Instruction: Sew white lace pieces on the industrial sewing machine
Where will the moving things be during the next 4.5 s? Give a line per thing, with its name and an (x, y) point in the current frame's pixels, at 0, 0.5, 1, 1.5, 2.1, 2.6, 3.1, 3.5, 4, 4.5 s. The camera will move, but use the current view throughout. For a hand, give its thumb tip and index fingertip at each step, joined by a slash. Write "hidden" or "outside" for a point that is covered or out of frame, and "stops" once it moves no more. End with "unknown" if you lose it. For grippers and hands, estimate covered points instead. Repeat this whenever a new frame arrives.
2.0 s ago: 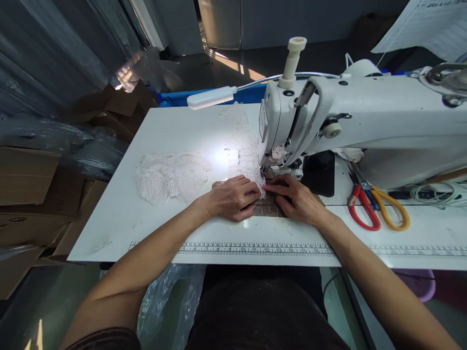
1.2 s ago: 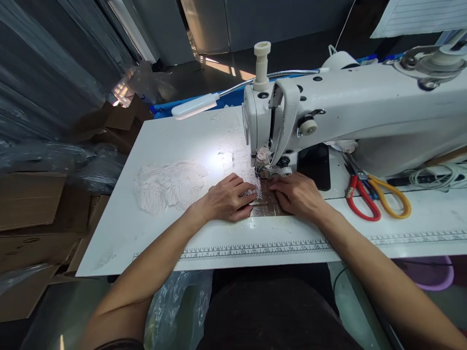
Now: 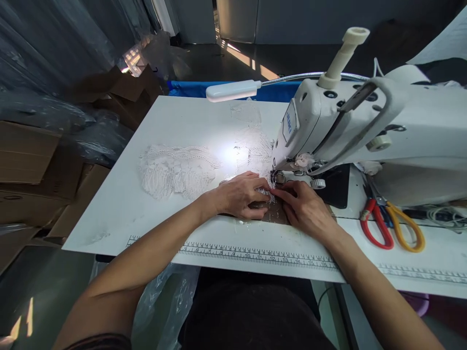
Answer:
left hand: (267, 209)/(269, 204) (267, 202)/(272, 196) (270, 194)/(271, 195) (270, 184)/(269, 187) (272, 193)/(268, 194) (271, 192)/(270, 194) (271, 198)/(271, 195) (269, 201)/(270, 197) (268, 200)/(271, 188) (269, 197)/(273, 182)
right hand: (284, 203)/(271, 191) (287, 198)/(275, 185) (293, 200)/(280, 192) (295, 200)/(282, 192) (295, 199)/(282, 191) (286, 204)/(271, 193) (286, 204)/(272, 195) (287, 204)/(272, 194) (284, 199)/(272, 188) (293, 190)/(284, 190)

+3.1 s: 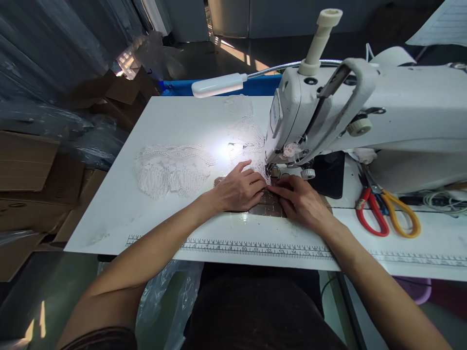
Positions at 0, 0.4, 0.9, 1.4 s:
left hand: (264, 192)/(265, 189) (263, 195)/(264, 192) (262, 194)/(265, 183) (263, 191)/(267, 176)
right hand: (280, 197)/(266, 189) (281, 197)/(266, 188) (278, 192)/(266, 182) (286, 183)/(278, 183)

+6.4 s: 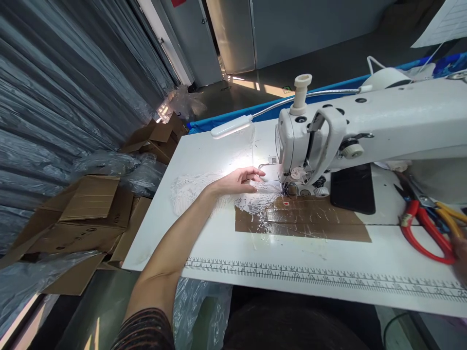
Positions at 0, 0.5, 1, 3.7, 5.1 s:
white lace piece: (259, 194) (262, 200) (266, 201) (265, 181) (270, 173)
red and yellow handled scissors: (431, 219) hidden hidden (425, 199) (462, 227)
left hand: (260, 191)/(267, 179) (271, 194)/(273, 183) (275, 202)/(281, 187) (258, 177)/(257, 167) (272, 175)/(264, 162)

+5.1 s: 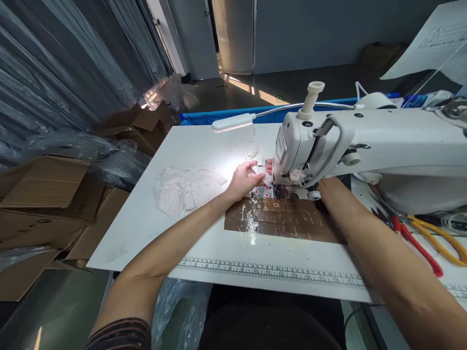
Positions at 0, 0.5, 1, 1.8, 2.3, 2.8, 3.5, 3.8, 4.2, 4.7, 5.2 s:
white lace piece: hidden hidden hidden hidden hidden hidden (294, 257) (276, 222) (284, 216) (264, 219) (262, 220)
left hand: (265, 177)/(258, 163) (254, 180)/(259, 174) (261, 160)/(255, 159) (208, 176)/(209, 168) (212, 195)/(203, 197) (210, 196)/(211, 203) (274, 258)/(282, 243) (256, 213)/(256, 201) (271, 234)/(274, 215) (265, 218)/(257, 197) (264, 219)/(255, 199)

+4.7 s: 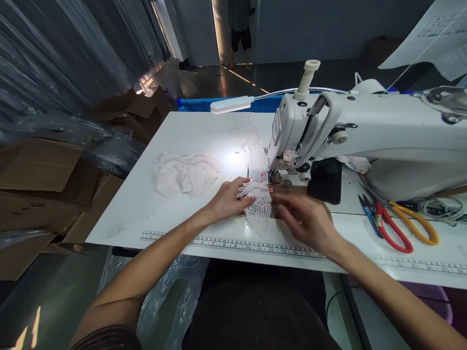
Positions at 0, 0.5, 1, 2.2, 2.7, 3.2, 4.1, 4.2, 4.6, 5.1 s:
left hand: (258, 200)/(252, 182) (258, 201)/(249, 184) (256, 201)/(249, 183) (257, 202)/(248, 183) (251, 197)/(248, 182) (265, 200)/(266, 194) (264, 190)/(270, 182) stops
right hand: (278, 212)/(272, 200) (289, 237)/(280, 233) (277, 201)/(266, 188) (279, 214)/(265, 206) (280, 213)/(265, 206) (279, 213)/(265, 207) (279, 203)/(266, 193) stops

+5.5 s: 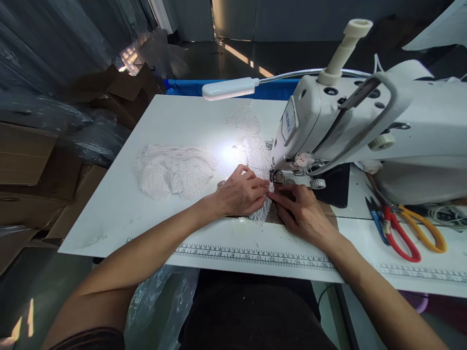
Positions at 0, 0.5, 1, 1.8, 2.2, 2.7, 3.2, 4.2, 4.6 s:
white lace piece: (261, 193) (264, 187) (264, 182) (264, 177) (264, 177) (263, 176) (264, 176) (263, 176) (261, 173)
left hand: (266, 197)/(269, 196) (269, 192)/(269, 184) (269, 186)/(269, 176) (269, 198)/(264, 199) (269, 190)/(264, 194) (267, 198)/(267, 199) (269, 200)/(267, 202) (269, 205)/(267, 204) (269, 206)/(268, 203)
right hand: (280, 207)/(268, 195) (280, 198)/(270, 186) (279, 200)/(271, 187) (292, 192)/(283, 191) (278, 199)/(275, 195) (283, 211)/(266, 204) (289, 196)/(277, 185) (283, 203)/(269, 195) (283, 201)/(269, 192)

